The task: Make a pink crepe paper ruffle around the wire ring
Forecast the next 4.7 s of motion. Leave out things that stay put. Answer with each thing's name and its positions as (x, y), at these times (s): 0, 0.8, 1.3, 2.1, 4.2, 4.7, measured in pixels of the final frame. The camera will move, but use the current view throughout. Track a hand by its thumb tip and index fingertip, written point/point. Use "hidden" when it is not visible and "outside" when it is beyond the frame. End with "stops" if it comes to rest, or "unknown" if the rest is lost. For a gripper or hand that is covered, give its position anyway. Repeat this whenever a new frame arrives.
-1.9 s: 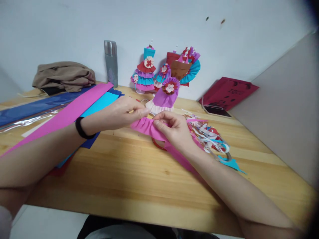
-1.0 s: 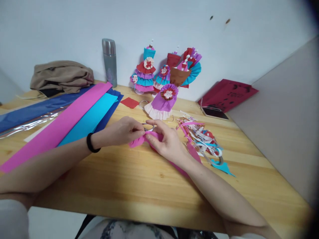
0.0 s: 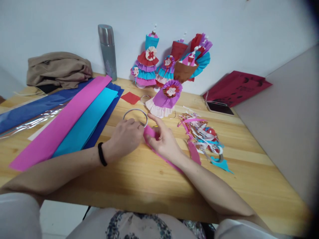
pink crepe paper ruffle strip: (150, 134) (150, 143) (153, 141) (150, 135) stops
wire ring: (136, 119) hidden hidden (147, 125) (146, 124) (143, 122)
left hand: (138, 130)/(137, 134) (143, 132)/(134, 138) (142, 132)/(135, 137) (144, 129)/(138, 137) stops
right hand: (147, 136)/(146, 116) (152, 136)/(154, 132) (152, 136)/(160, 139) (152, 132)/(155, 136) (147, 134)/(146, 123) (146, 134)/(148, 121)

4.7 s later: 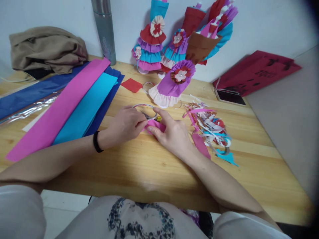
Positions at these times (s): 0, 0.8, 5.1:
right hand: (149, 126)/(151, 111) (152, 123)/(153, 126) (153, 123)/(152, 125)

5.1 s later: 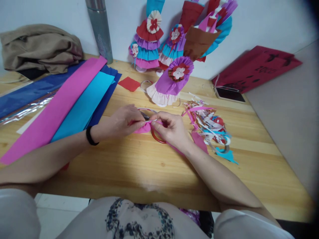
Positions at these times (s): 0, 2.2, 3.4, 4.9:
pink crepe paper ruffle strip: (148, 127) (146, 132) (147, 130) (150, 141)
wire ring: (146, 115) (147, 117) (148, 116) (144, 129)
left hand: (149, 123)/(139, 130) (148, 125)/(136, 132) (146, 121)/(134, 131) (145, 139)/(140, 144)
right hand: (151, 122)/(150, 125) (148, 124)/(145, 125) (154, 121)/(158, 120) (152, 139)/(152, 143)

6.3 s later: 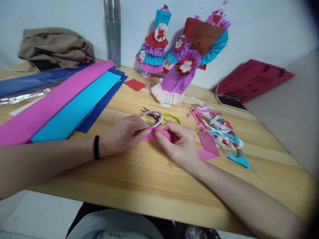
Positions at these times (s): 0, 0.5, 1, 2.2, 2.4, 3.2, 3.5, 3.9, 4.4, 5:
pink crepe paper ruffle strip: (156, 134) (155, 135) (156, 133) (155, 140) (153, 139) (154, 137) (154, 138) (154, 124) (150, 136) (157, 129)
wire ring: (151, 119) (151, 120) (152, 121) (150, 123) (151, 126) (152, 125) (153, 126) hidden hidden (149, 120)
left hand: (153, 130)/(146, 137) (153, 131)/(146, 138) (155, 134)/(146, 140) (152, 134)/(142, 142) (150, 132)/(141, 141) (151, 130)/(136, 138) (150, 130)/(137, 139) (145, 120)/(131, 128) (153, 128)/(136, 136) (148, 125)/(134, 133)
right hand: (157, 131)/(155, 136) (158, 131)/(155, 134) (159, 128)/(161, 132) (155, 132)/(154, 133) (154, 132)/(154, 130) (154, 130)/(154, 127) (154, 131)/(153, 124) (159, 131)/(158, 112) (156, 131)/(153, 137) (168, 118)/(169, 122)

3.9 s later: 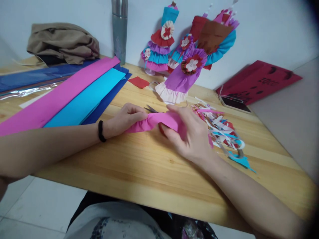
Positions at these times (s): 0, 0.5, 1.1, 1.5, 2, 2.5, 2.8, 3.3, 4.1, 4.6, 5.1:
pink crepe paper ruffle strip: (158, 120) (153, 132) (161, 125) (163, 130) (159, 129) (162, 127) (161, 130) (158, 135) stops
left hand: (149, 116)/(136, 123) (157, 124)/(140, 131) (152, 121)/(138, 129) (152, 125)/(140, 133) (151, 123)/(141, 132) (151, 124)/(142, 133) (154, 127)/(140, 135) (155, 127)/(140, 135) (156, 127)/(139, 133) (156, 127)/(139, 134) (155, 129)/(140, 136)
right hand: (163, 127)/(163, 109) (159, 127)/(157, 133) (172, 115)/(172, 119) (161, 122)/(167, 119) (161, 129)/(166, 132) (168, 128)/(172, 130) (160, 132)/(165, 130) (159, 130)/(162, 137) (159, 129)/(161, 134) (158, 128)/(164, 134) (158, 128)/(166, 135)

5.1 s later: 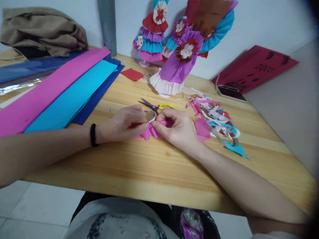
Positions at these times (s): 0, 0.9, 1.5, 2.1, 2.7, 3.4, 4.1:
right hand: (152, 122)/(161, 128) (154, 123)/(155, 128) (153, 123)/(154, 129) (152, 123)/(158, 126) (153, 127)/(154, 128) (151, 127)/(151, 130) (150, 127)/(145, 115)

